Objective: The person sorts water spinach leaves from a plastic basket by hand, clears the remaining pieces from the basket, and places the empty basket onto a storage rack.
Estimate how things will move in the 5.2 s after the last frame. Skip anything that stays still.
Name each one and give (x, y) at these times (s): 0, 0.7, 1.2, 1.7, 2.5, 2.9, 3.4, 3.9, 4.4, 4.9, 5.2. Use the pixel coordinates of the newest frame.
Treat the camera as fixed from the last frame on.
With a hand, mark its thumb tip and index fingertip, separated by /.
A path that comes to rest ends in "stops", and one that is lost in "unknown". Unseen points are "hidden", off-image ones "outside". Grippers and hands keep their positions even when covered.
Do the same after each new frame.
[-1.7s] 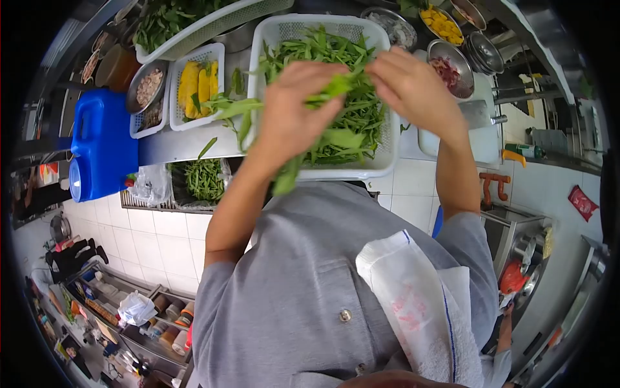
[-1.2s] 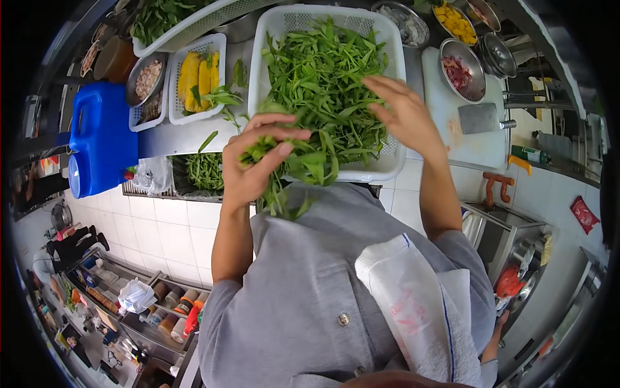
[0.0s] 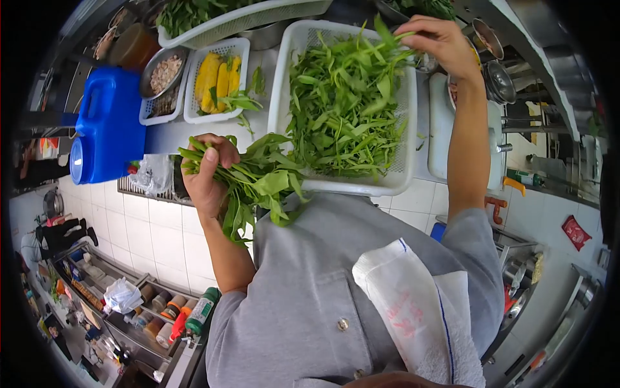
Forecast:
bunch of water spinach: (247, 178) (292, 123) (330, 100) (316, 103) (312, 105) (298, 109) (202, 134) (270, 151) (313, 150) (311, 146) (298, 163)
left hand: (215, 149)/(217, 140) (311, 82)/(308, 65) (345, 50)/(344, 48) (327, 48)/(323, 45) (332, 71)/(328, 69) (313, 72)/(309, 67) (133, 101)/(137, 78) (275, 98)/(273, 94) (337, 97)/(337, 92) (325, 104)/(323, 98) (324, 116)/(318, 106)
right hand: (398, 46)/(391, 39) (404, 45)/(400, 37) (351, 70)/(345, 36) (329, 64)/(327, 56) (361, 46)/(361, 49) (385, 81)/(389, 74) (350, 133)/(343, 129) (383, 89)/(377, 74) (351, 142)/(342, 133) (349, 113)/(337, 112) (346, 120)/(336, 115)

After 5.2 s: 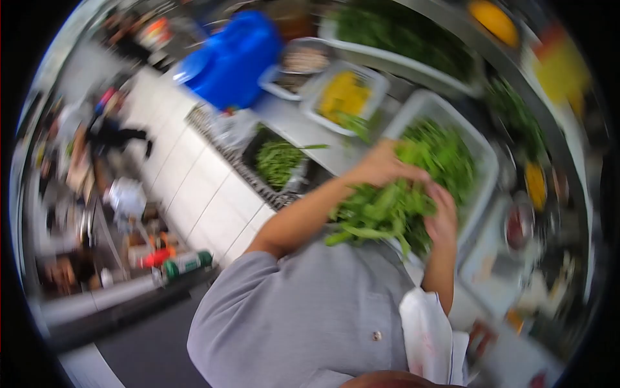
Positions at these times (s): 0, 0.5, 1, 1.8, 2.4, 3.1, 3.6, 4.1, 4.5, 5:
bunch of water spinach: (387, 199) (380, 200) (381, 184) (395, 181) (372, 179) (413, 182) (365, 163) (341, 153) (398, 190) (385, 197)
left hand: (426, 177)/(423, 167) (402, 176)/(398, 158) (409, 165)/(406, 153) (410, 153)/(414, 147) (387, 145)/(389, 138) (442, 167)/(442, 159) (331, 108)/(347, 111) (295, 96)/(309, 96) (423, 165)/(421, 156) (406, 183)/(405, 176)
right hand: (430, 189)/(424, 182) (452, 177)/(452, 171) (431, 171)/(421, 163) (428, 156)/(434, 162) (437, 148)/(432, 140) (454, 175)/(456, 168) (448, 202)/(452, 195) (421, 196)/(422, 189) (421, 185)/(428, 184) (436, 200)/(436, 192)

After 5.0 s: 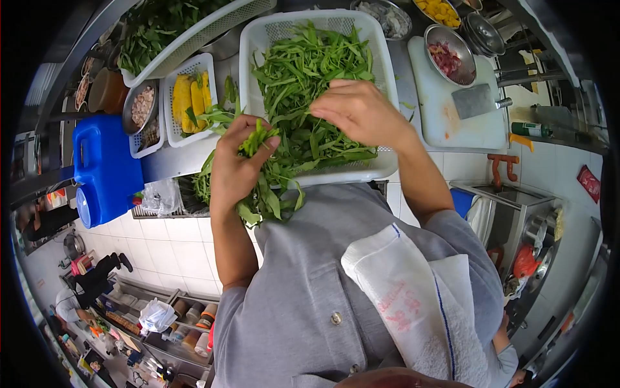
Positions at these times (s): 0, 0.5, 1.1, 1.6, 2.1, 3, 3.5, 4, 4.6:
bunch of water spinach: (266, 170) (247, 179) (276, 123) (279, 124) (213, 164) (285, 122) (281, 129) (272, 134) (214, 173)
left hand: (274, 139)/(269, 131) (245, 149)/(241, 144) (288, 82)/(286, 66) (291, 88)/(279, 82) (183, 139)/(186, 130) (287, 74)/(283, 70) (297, 93)/(298, 90) (282, 101)/(279, 100) (167, 165)/(167, 150)
right hand: (322, 121)/(317, 113) (349, 40)/(350, 42) (325, 57)/(313, 47) (305, 73)/(301, 67) (325, 67)/(327, 68) (310, 103)/(313, 101) (321, 68)/(309, 58) (335, 50)/(325, 46) (342, 79)/(334, 73)

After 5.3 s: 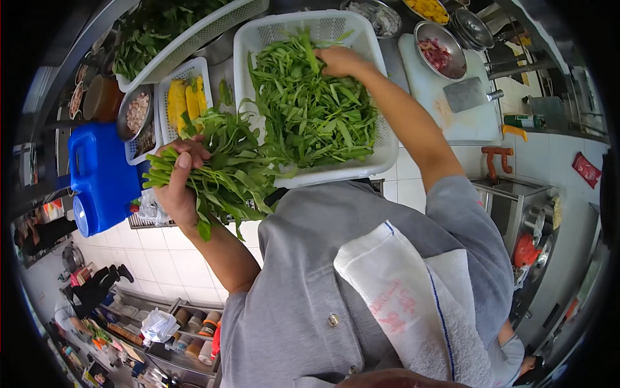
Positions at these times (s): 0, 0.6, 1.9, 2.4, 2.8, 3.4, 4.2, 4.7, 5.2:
bunch of water spinach: (221, 170) (269, 137) (258, 145) (269, 191) (291, 120) (260, 126) (253, 138) (279, 131) (212, 134)
left hand: (186, 156)/(183, 147) (279, 103)/(271, 84) (312, 130)/(318, 94) (294, 185)/(296, 158) (295, 70)/(288, 65) (241, 86)/(240, 77) (243, 102)/(246, 98) (277, 94)/(280, 90) (185, 100)/(186, 95)
right hand: (331, 65)/(322, 51) (341, 35)/(333, 30) (314, 22)/(296, 7) (344, 27)/(341, 17) (284, 43)/(291, 34) (272, 84)/(272, 73) (308, 120)/(301, 107) (293, 74)/(296, 69) (364, 103)/(359, 96)

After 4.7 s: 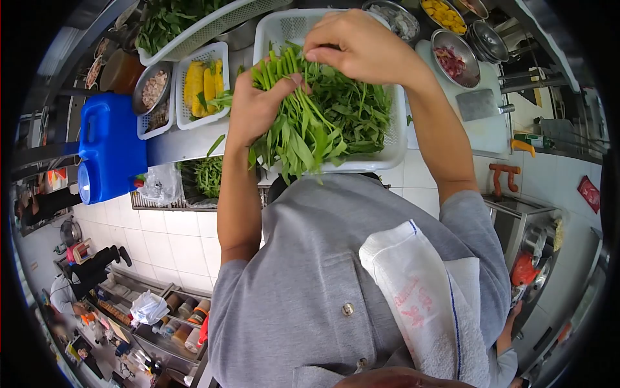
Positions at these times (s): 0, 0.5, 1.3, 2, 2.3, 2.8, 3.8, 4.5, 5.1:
bunch of water spinach: (294, 112) (228, 108) (254, 107) (271, 104) (245, 120) (262, 116) (271, 103) (278, 85) (277, 97)
left hand: (295, 75)/(298, 73) (207, 72)/(208, 68) (256, 64)/(251, 58) (281, 66)/(277, 58) (235, 83)/(234, 75) (264, 80)/(263, 73) (290, 69)/(281, 60) (318, 70)/(320, 47) (282, 58)/(275, 48)
right hand: (313, 58)/(315, 54) (378, 93)/(373, 87) (412, 33)/(407, 29) (342, 13)/(336, 5) (327, 25)/(323, 21) (337, 41)/(329, 39) (368, 32)/(362, 23) (358, 57)/(355, 47) (357, 40)/(353, 41)

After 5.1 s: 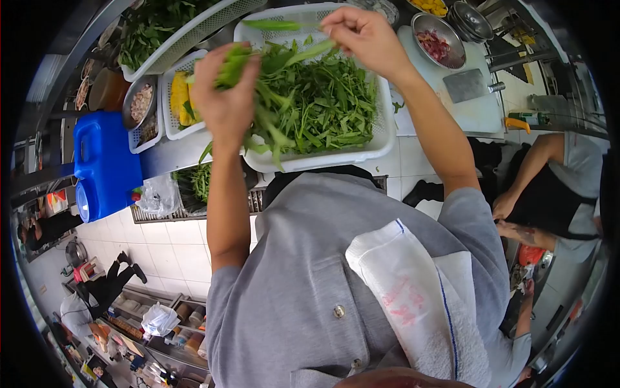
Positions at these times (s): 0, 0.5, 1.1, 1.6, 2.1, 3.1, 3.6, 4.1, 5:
bunch of water spinach: (254, 97) (201, 142) (258, 125) (253, 137) (222, 131) (255, 116) (268, 113) (192, 138) (259, 110)
left hand: (254, 58)/(246, 49) (176, 107)/(175, 105) (259, 83)/(254, 80) (275, 109)/(268, 103) (212, 97)/(204, 90) (274, 85)/(267, 72) (273, 82)/(266, 70) (153, 122)/(142, 115) (285, 85)/(278, 64)
right hand: (329, 31)/(326, 33) (307, 103)/(298, 99) (282, 83)/(275, 73) (326, 31)/(321, 26) (350, 78)/(348, 71) (301, 66)/(297, 79) (287, 62)/(291, 68) (337, 79)/(323, 74) (309, 68)/(297, 60)

